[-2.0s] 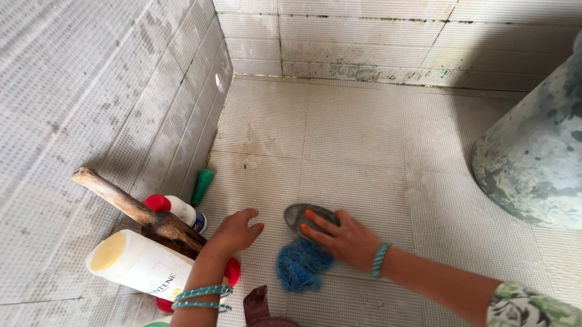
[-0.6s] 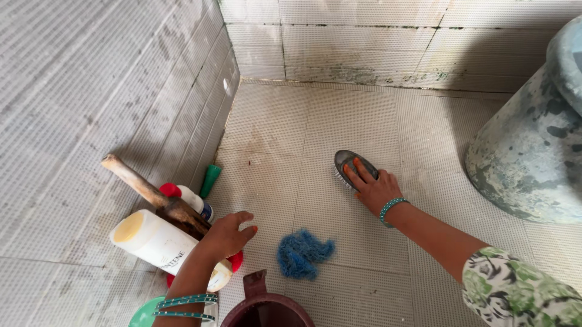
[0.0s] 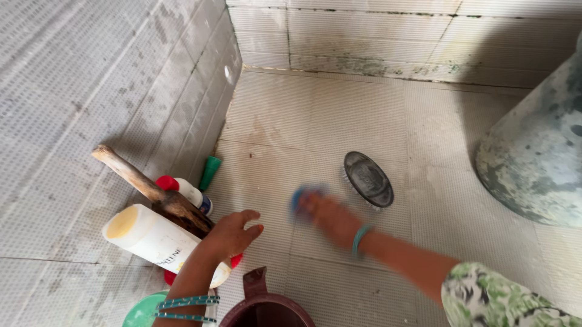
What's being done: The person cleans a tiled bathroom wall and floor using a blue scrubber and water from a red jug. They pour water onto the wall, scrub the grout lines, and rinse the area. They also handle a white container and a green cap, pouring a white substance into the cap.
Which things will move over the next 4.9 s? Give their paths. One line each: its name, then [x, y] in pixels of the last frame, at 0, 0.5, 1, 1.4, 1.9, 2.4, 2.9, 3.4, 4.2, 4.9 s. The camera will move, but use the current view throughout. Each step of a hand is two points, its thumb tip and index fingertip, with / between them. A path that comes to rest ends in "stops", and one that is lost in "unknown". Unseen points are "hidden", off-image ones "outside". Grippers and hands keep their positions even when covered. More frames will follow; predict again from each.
blue mesh scrubber: [306, 203] [346, 213] [377, 224] [390, 313] [404, 311] [427, 306] stops
dark red plastic jug: [267, 313] [267, 313] [267, 313] [267, 313] [267, 313] outside [300, 261] [310, 257] [310, 252] [303, 238]
left hand: [261, 228]/[256, 215] [262, 228]/[258, 217] [297, 229]/[292, 216] [292, 238]/[285, 229] [243, 315]/[223, 288] [239, 314]/[224, 316] [272, 259]/[262, 263] [292, 240]/[282, 254] [298, 230]/[286, 240] [290, 221]/[286, 235]
right hand: [314, 219]/[301, 205] [356, 227]/[334, 215] [391, 238]/[365, 227] [399, 312]/[377, 310] [374, 250]/[351, 244] [339, 260]/[327, 254] [333, 234]/[323, 230] [336, 221]/[328, 217] [329, 200]/[323, 204] [330, 198]/[330, 209]

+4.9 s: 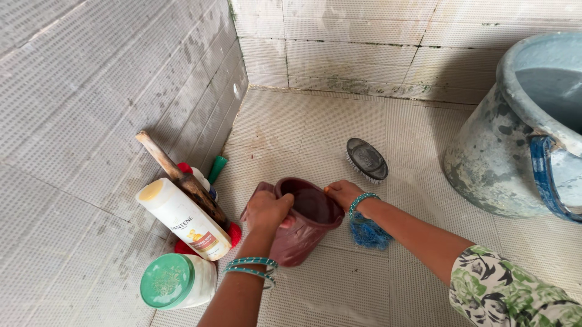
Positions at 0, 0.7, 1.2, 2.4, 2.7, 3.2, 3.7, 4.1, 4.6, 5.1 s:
dark red plastic jug: [301, 219] [307, 210] [313, 180] [304, 157] [334, 229] [307, 171] [305, 221] [313, 164] [337, 125] [418, 91]
left hand: [289, 198]/[286, 211] [283, 183]/[281, 198] [261, 163]/[256, 168] [255, 161]/[249, 166] [255, 163]/[250, 168] [254, 162]/[250, 167] [248, 157]/[244, 165] [250, 152]/[246, 162] [280, 125]/[273, 136] [406, 63]/[389, 77]
right hand: [324, 189]/[325, 200] [313, 211]/[309, 200] [297, 160]/[304, 161] [302, 156]/[302, 150] [323, 201]/[325, 200] [289, 140]/[295, 142] [296, 183]/[299, 184] [330, 123]/[329, 129] [345, 102]/[355, 94] [461, 59]/[470, 43]

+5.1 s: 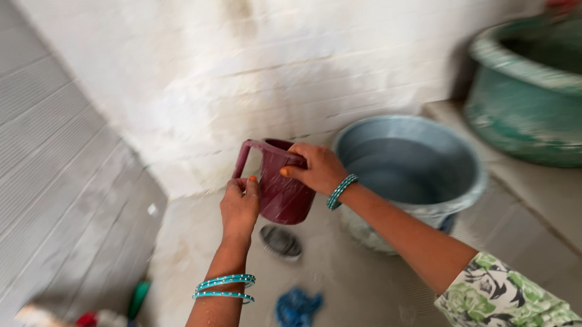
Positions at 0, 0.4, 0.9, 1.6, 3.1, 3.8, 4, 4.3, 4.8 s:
dark red plastic jug: [287, 183] [377, 141] [414, 171] [404, 182] [251, 199] [205, 238] [218, 233] [223, 243] [217, 233]
left hand: [252, 179]/[250, 187] [330, 141]/[328, 148] [352, 144]/[352, 149] [339, 155]/[342, 159] [203, 177]/[208, 181] [190, 233]/[187, 231] [192, 238]/[191, 237] [202, 243]/[200, 243] [188, 218]/[187, 221]
right hand: [281, 172]/[288, 159] [386, 131]/[396, 120] [431, 157]/[452, 161] [404, 198]/[414, 194] [267, 217]/[262, 200] [225, 247]/[211, 240] [240, 243]/[228, 238] [240, 244]/[231, 243] [234, 246]/[228, 239]

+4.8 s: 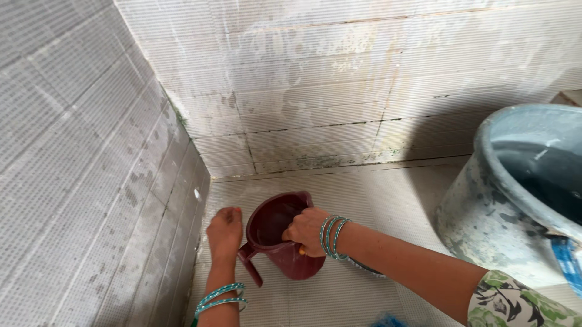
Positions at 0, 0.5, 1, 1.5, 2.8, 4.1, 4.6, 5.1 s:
blue mesh scrubber: [389, 322] [389, 322] [389, 322] [389, 322] [389, 322] [360, 326] [354, 221] [373, 168]
dark red plastic jug: [286, 235] [313, 222] [315, 216] [341, 210] [243, 242] stops
left hand: [237, 208]/[234, 209] [243, 200]/[242, 204] [249, 195]/[250, 202] [257, 191]/[261, 209] [311, 213]/[305, 210] [321, 231]/[315, 228] [315, 201]/[307, 197] [326, 157]/[323, 154]
right hand: [305, 252]/[293, 240] [315, 213]/[314, 203] [320, 217]/[316, 198] [345, 196]/[343, 185] [340, 261]/[318, 246] outside/[356, 309] [356, 219]/[345, 198] [382, 168]/[371, 160]

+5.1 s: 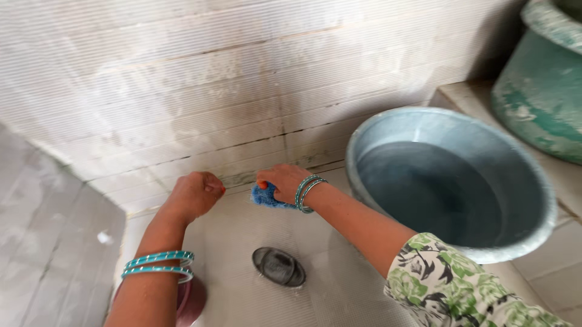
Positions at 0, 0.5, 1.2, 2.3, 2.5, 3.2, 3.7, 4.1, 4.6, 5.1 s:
blue mesh scrubber: [268, 195] [247, 179] [249, 160] [228, 168] [224, 171] [220, 173] [239, 177] [197, 183] [195, 184] [229, 177]
left hand: [221, 191]/[220, 188] [233, 157]/[234, 159] [216, 189]/[220, 190] [222, 232]/[216, 223] [224, 234]/[219, 223] [194, 238]/[191, 241] [190, 229]/[185, 224] [186, 215]/[180, 210] [192, 219]/[187, 214] [193, 223]/[188, 216]
right hand: [279, 193]/[266, 188] [269, 176]/[256, 171] [272, 167]/[261, 163] [248, 183]/[238, 178] [241, 189]/[240, 184] [240, 191]/[225, 189] [262, 189]/[247, 187] [221, 198]/[205, 196] [213, 197]/[202, 196] [250, 189]/[233, 190]

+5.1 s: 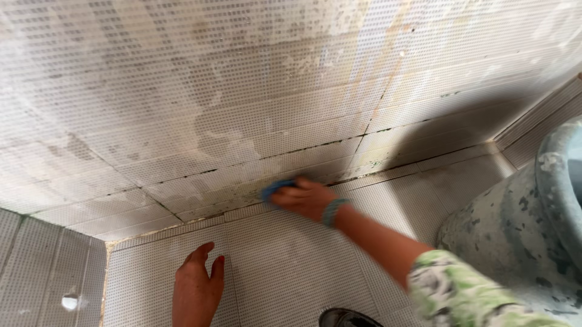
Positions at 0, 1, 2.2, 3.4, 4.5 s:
blue mesh scrubber: [276, 191] [270, 192] [321, 177] [338, 177] [335, 179]
left hand: [221, 258]/[209, 245] [226, 259]/[215, 247] [247, 241]/[245, 236] [251, 241]/[246, 234] [249, 238]/[241, 232]
right hand: [292, 196]/[268, 199] [290, 201]/[268, 196] [312, 177]/[334, 173] [349, 174]/[346, 169] [347, 180]/[343, 180]

